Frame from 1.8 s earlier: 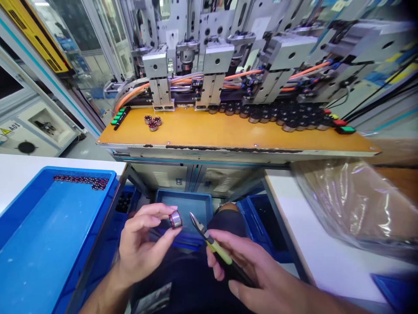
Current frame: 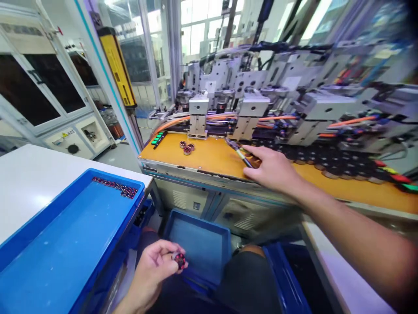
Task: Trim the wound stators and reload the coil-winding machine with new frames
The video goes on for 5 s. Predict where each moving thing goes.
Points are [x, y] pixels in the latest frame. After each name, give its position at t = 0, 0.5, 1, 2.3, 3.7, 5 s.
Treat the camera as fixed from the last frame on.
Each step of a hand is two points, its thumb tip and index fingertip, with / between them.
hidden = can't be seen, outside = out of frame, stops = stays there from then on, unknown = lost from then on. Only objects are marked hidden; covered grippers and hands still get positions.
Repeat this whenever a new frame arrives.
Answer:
green and black handled wire cutters: [243, 155] [236, 155] [231, 154] [235, 149] [246, 156] [246, 156]
red-wire wound stator: [179, 259] [95, 215] [115, 194] hidden hidden hidden
red-wire wound stator: [187, 151] [187, 151] [187, 151] [171, 152] [216, 254] [223, 266]
left hand: [178, 261]/[176, 250] [102, 211]/[100, 209] [120, 192]/[119, 190] [185, 151]/[172, 136] [215, 267]/[203, 226] [230, 284]/[234, 256]

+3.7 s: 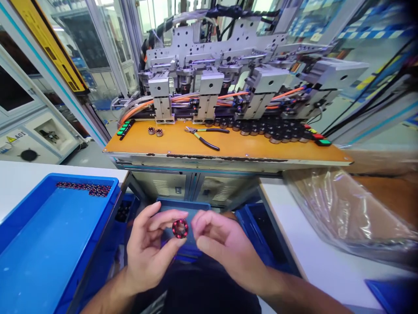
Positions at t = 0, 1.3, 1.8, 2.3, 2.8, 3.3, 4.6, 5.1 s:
red-wire wound stator: [180, 229] [188, 237] [189, 244] [191, 247] [189, 248] [187, 252] [190, 238] [190, 232]
left hand: [180, 240]/[160, 206] [190, 251]/[193, 226] [190, 261]/[192, 232] [193, 264]/[195, 238] [194, 271]/[195, 234] [197, 279]/[194, 246] [196, 265]/[191, 219] [188, 262]/[183, 237]
right hand: [191, 238]/[199, 239] [204, 240]/[212, 240] [193, 229]/[206, 238] [199, 241]/[205, 253] [202, 248]/[209, 260] [204, 261]/[211, 271] [204, 239]/[199, 244] [205, 232]/[201, 237]

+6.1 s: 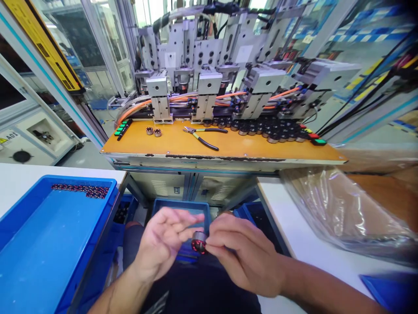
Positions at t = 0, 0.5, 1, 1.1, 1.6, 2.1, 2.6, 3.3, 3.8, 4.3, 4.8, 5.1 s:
red-wire wound stator: [199, 242] [190, 236] [195, 250] [191, 239] [192, 236] [190, 229] [198, 221] [194, 227] [185, 221] [185, 228] [156, 217] [150, 214]
left hand: [172, 247]/[185, 231] [193, 263]/[177, 248] [190, 253]/[204, 255] [190, 247]/[196, 237] [198, 253]/[179, 246] [192, 244]/[181, 233] [178, 231]/[168, 206] [193, 240]/[196, 220] [185, 231]/[191, 219] [181, 244]/[193, 238] [154, 224]/[157, 217] [150, 220]/[151, 213]
right hand: [214, 240]/[209, 246] [211, 233]/[205, 237] [212, 254]/[206, 260] [211, 245]/[205, 249] [207, 228]/[206, 238] [194, 237]/[201, 243] [202, 222]/[200, 217] [205, 230]/[201, 232] [218, 229]/[224, 220] [195, 225]/[202, 240] [193, 142]/[197, 134] [199, 153]/[201, 141]

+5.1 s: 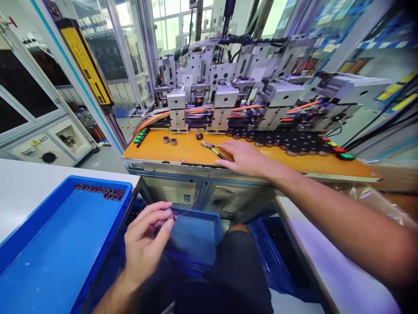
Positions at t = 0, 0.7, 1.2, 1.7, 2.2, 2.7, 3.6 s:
green and black handled wire cutters: [218, 151] [224, 250] [217, 256] [217, 253] [225, 255] [228, 265] [223, 260]
red-wire wound stator: [171, 216] [174, 214] [183, 221] [183, 220] [183, 224] [187, 229] [186, 230]
left hand: [170, 222]/[173, 215] [173, 220]/[176, 213] [181, 230]/[186, 222] [182, 230]/[187, 222] [181, 235]/[180, 227] [182, 242]/[173, 228] [181, 245]/[172, 228]
right hand: [216, 162]/[218, 150] [233, 274]/[214, 232] [228, 289]/[201, 235] [220, 279]/[198, 237] [230, 283]/[209, 236] [244, 301]/[215, 243] [230, 292]/[206, 242]

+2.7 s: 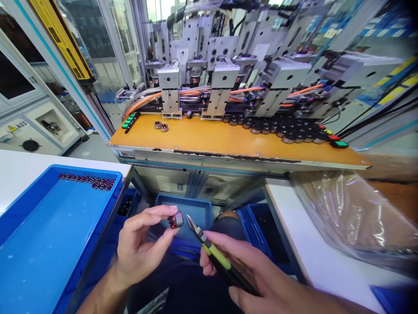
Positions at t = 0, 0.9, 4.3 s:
green and black handled wire cutters: [217, 255] [210, 250] [194, 135]
right hand: [231, 289]/[204, 234] [218, 282]/[195, 233] [239, 125]/[239, 123]

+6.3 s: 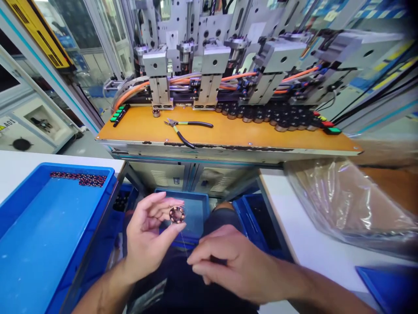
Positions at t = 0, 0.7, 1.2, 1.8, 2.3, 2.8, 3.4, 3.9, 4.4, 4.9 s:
copper-wire wound stator: [177, 215] [184, 225] [190, 231] [190, 229] [200, 244] [190, 235] [188, 244] [186, 250] [186, 253] [186, 246]
left hand: [181, 225]/[166, 196] [183, 235]/[169, 204] [186, 245]/[187, 222] [190, 241]/[190, 221] [198, 255]/[201, 235] [188, 249]/[190, 227] [187, 263]/[189, 230] [191, 278]/[192, 242] [183, 277]/[193, 242] [188, 271]/[194, 236]
right hand: [195, 264]/[196, 271] [194, 232]/[200, 232] [203, 228]/[207, 237] [198, 230]/[209, 236] [188, 238]/[190, 233] [194, 225]/[203, 232] [196, 234]/[200, 250] [200, 247]/[209, 263] [202, 257]/[192, 250] [201, 246]/[195, 248]

